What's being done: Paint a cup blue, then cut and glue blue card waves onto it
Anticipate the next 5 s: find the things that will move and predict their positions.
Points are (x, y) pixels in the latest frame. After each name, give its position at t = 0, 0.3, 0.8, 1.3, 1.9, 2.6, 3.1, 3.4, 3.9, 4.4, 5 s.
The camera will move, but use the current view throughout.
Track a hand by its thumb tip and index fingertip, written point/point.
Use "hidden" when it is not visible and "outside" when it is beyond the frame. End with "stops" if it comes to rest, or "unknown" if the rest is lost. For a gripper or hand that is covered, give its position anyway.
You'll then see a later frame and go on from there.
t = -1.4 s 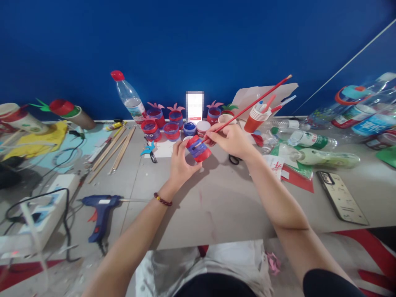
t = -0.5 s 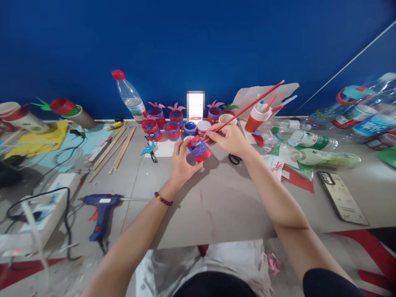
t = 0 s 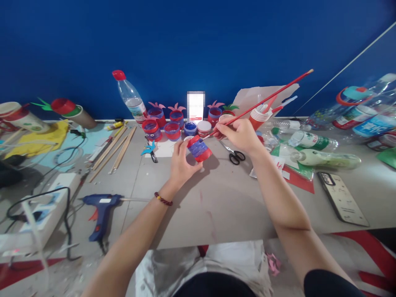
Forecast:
long red paintbrush: (256, 106) (239, 114) (253, 106) (255, 103) (237, 116) (251, 127) (227, 148) (221, 152) (211, 157) (261, 106) (237, 109)
right hand: (215, 125)/(215, 132) (204, 135)/(206, 139) (212, 130)/(212, 136) (212, 128)/(214, 136) (204, 139)/(204, 147) (218, 123)/(214, 122) (208, 161)/(201, 132) (207, 158)/(200, 134) (203, 152)/(195, 136) (213, 126)/(209, 130) (199, 135)/(201, 141)

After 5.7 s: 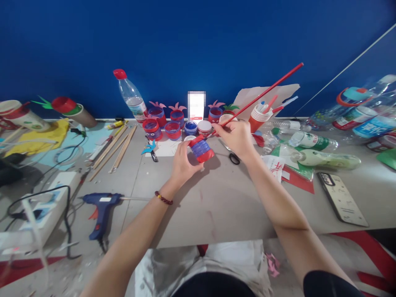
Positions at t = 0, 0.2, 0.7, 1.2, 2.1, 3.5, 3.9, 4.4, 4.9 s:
long red paintbrush: (252, 102) (259, 99) (250, 105) (237, 111) (235, 112) (235, 114) (244, 109) (267, 106) (234, 144)
right hand: (212, 125)/(215, 135) (212, 125)/(213, 133) (210, 126)/(212, 136) (202, 133)/(203, 140) (201, 133)/(203, 142) (201, 132)/(202, 138) (208, 126)/(210, 136) (218, 116)/(214, 127) (210, 159)/(205, 129)

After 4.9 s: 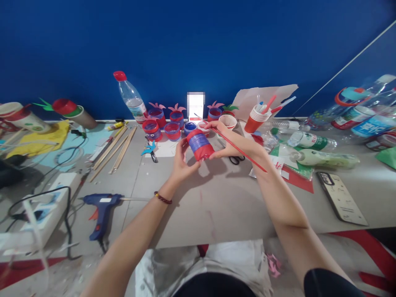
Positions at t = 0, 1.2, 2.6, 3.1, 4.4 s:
long red paintbrush: (233, 144) (226, 152) (249, 108) (251, 107) (237, 114)
right hand: (209, 159)/(204, 130) (207, 147)/(199, 132) (208, 129)/(208, 137) (210, 126)/(213, 134) (202, 137)/(202, 145)

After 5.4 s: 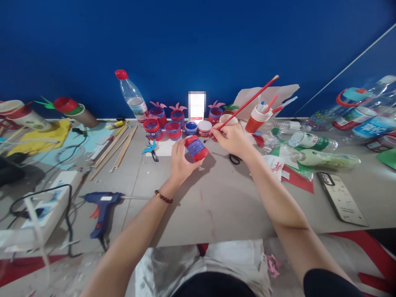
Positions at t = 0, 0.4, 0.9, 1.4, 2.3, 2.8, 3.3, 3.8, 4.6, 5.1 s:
long red paintbrush: (241, 109) (236, 114) (248, 104) (233, 113) (228, 144) (216, 155) (255, 128) (245, 114) (238, 119) (254, 108)
right hand: (211, 130)/(211, 140) (204, 135)/(203, 141) (213, 126)/(214, 136) (203, 137)/(203, 144) (208, 159)/(201, 128) (207, 161)/(197, 135) (221, 119)/(210, 117) (207, 135)/(205, 139) (206, 138)/(204, 144) (215, 129)/(214, 136)

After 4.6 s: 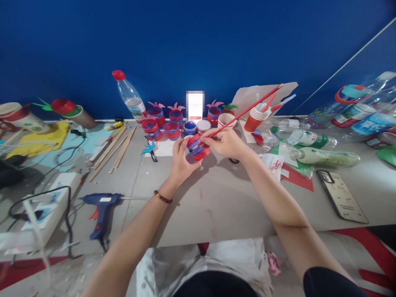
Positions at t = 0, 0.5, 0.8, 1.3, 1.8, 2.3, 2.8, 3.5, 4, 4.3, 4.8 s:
red cup with blue painted band: (198, 148) (197, 147) (197, 147) (195, 146) (195, 146) (196, 144) (193, 141) (182, 136) (222, 176) (211, 155) (201, 145)
long red paintbrush: (236, 118) (253, 107) (234, 118) (254, 105) (239, 113) (264, 113) (244, 132) (258, 115) (270, 108) (269, 111) (249, 116)
left hand: (200, 158)/(191, 138) (198, 158)/(190, 137) (199, 157)/(189, 137) (197, 156)/(187, 136) (197, 155)/(187, 137) (197, 155)/(187, 136) (187, 145)/(193, 140) (170, 138)/(189, 143) (214, 183)/(218, 151) (212, 171)/(206, 145) (205, 159)/(188, 138)
right hand: (204, 138)/(202, 143) (214, 128)/(212, 135) (203, 139)/(202, 146) (214, 128)/(213, 134) (206, 135)/(205, 142) (218, 123)/(215, 128) (215, 128)/(211, 115) (226, 112)/(215, 116) (245, 102)/(234, 111) (246, 102)/(234, 114) (228, 110)/(222, 126)

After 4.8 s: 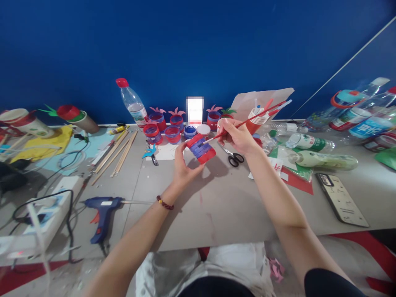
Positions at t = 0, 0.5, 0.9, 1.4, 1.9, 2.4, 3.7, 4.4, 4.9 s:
long red paintbrush: (246, 121) (247, 121) (251, 124) (257, 119) (244, 124) (219, 127) hidden hidden hidden
right hand: (227, 116)/(221, 131) (224, 119)/(226, 131) (223, 129)/(225, 131) (226, 125)/(232, 129) (233, 112)/(223, 117) (212, 120)/(206, 115) (188, 127)/(184, 127) (187, 128)/(184, 129) (189, 130)/(185, 131)

